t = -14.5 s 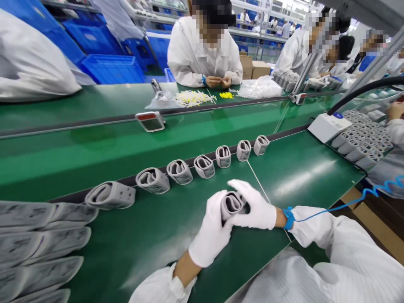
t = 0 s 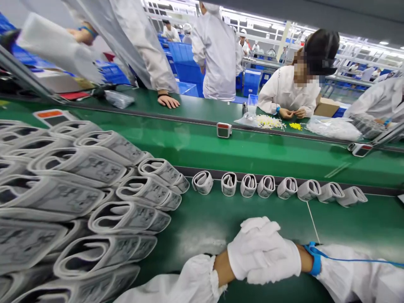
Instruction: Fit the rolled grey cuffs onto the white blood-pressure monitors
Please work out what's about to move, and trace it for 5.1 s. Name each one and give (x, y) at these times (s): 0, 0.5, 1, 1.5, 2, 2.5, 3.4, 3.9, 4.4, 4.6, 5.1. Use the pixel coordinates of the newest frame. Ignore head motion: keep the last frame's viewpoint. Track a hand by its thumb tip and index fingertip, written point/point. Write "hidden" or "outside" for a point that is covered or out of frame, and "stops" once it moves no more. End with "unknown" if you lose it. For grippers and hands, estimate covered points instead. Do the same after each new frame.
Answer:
left hand: (285, 233)/(283, 242) (305, 234)/(297, 235) (283, 243)/(282, 238) (281, 256)/(282, 245) (283, 261)/(286, 239) (283, 260)/(285, 240) (277, 262)/(287, 248) unknown

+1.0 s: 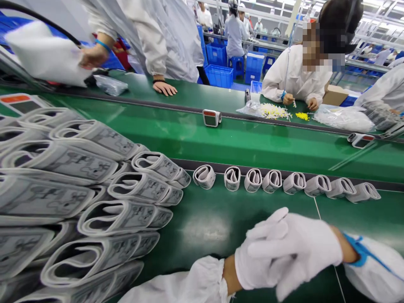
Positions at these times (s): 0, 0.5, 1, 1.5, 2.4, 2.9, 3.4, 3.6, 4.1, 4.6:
left hand: (290, 239)/(288, 233) (287, 252)/(289, 241) (290, 257)/(293, 235) (290, 256)/(292, 236) (283, 258)/(294, 244) unknown

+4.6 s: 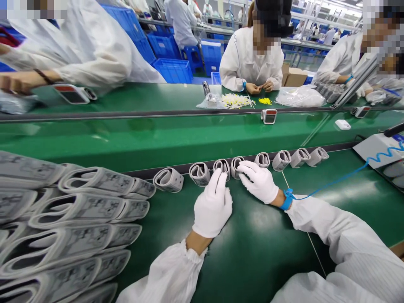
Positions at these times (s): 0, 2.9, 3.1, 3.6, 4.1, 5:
rolled grey cuff: (318, 157) (318, 157) (318, 157) (318, 155) (287, 186) (242, 191)
white blood-pressure monitor: (343, 125) (315, 177) (258, 210) (226, 210) (220, 206) (211, 206)
left hand: (224, 187)/(223, 172) (303, 231)/(276, 185) (274, 209)/(266, 189) (218, 187)/(244, 189) (215, 195)/(230, 184) (202, 193)/(218, 184)
right hand: (242, 172)/(237, 166) (282, 198)/(283, 172) (254, 232)/(258, 194) (314, 158)/(322, 147) (300, 189)/(297, 175) (243, 204)/(240, 172)

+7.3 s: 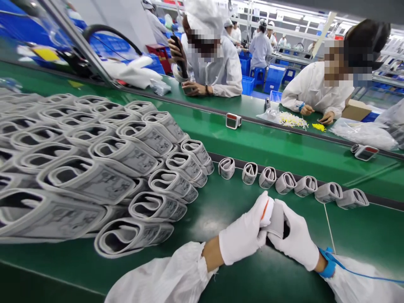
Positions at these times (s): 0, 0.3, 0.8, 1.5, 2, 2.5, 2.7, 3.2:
rolled grey cuff: (276, 220) (268, 221) (268, 231) (268, 233) (265, 237) (264, 228) (260, 223) (291, 158)
white blood-pressure monitor: (266, 211) (260, 206) (266, 210) (267, 212) (266, 215) (263, 210) (259, 208) (281, 149)
left hand: (260, 230)/(268, 194) (258, 222)/(265, 195) (263, 199)/(266, 214) (261, 198)/(271, 212) (264, 202)/(267, 215) (267, 219)/(266, 211) (264, 218)/(263, 202) (255, 218)/(260, 201)
right hand: (272, 230)/(271, 203) (281, 221)/(273, 203) (274, 227)/(269, 204) (271, 224)/(265, 214) (270, 225)/(265, 217) (278, 216)/(270, 204) (268, 233)/(268, 204) (278, 165)/(283, 146)

